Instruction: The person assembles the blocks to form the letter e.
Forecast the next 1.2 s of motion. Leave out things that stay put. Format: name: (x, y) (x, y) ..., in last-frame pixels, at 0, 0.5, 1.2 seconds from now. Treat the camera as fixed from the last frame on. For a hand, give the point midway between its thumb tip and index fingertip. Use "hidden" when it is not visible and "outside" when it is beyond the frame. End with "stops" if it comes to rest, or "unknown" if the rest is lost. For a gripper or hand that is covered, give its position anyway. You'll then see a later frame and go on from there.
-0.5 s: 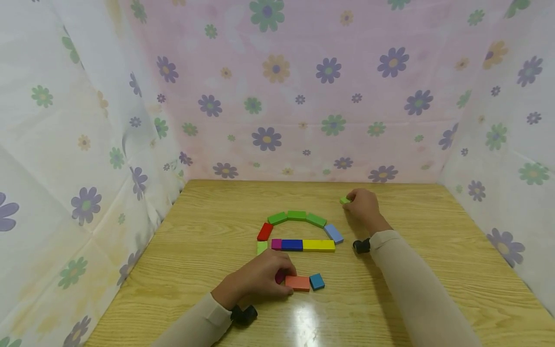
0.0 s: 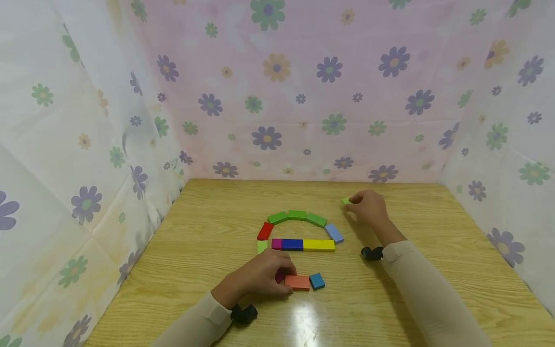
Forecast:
small light green block: (346, 201) (344, 217) (335, 264)
right hand: (354, 204) (352, 223) (344, 270)

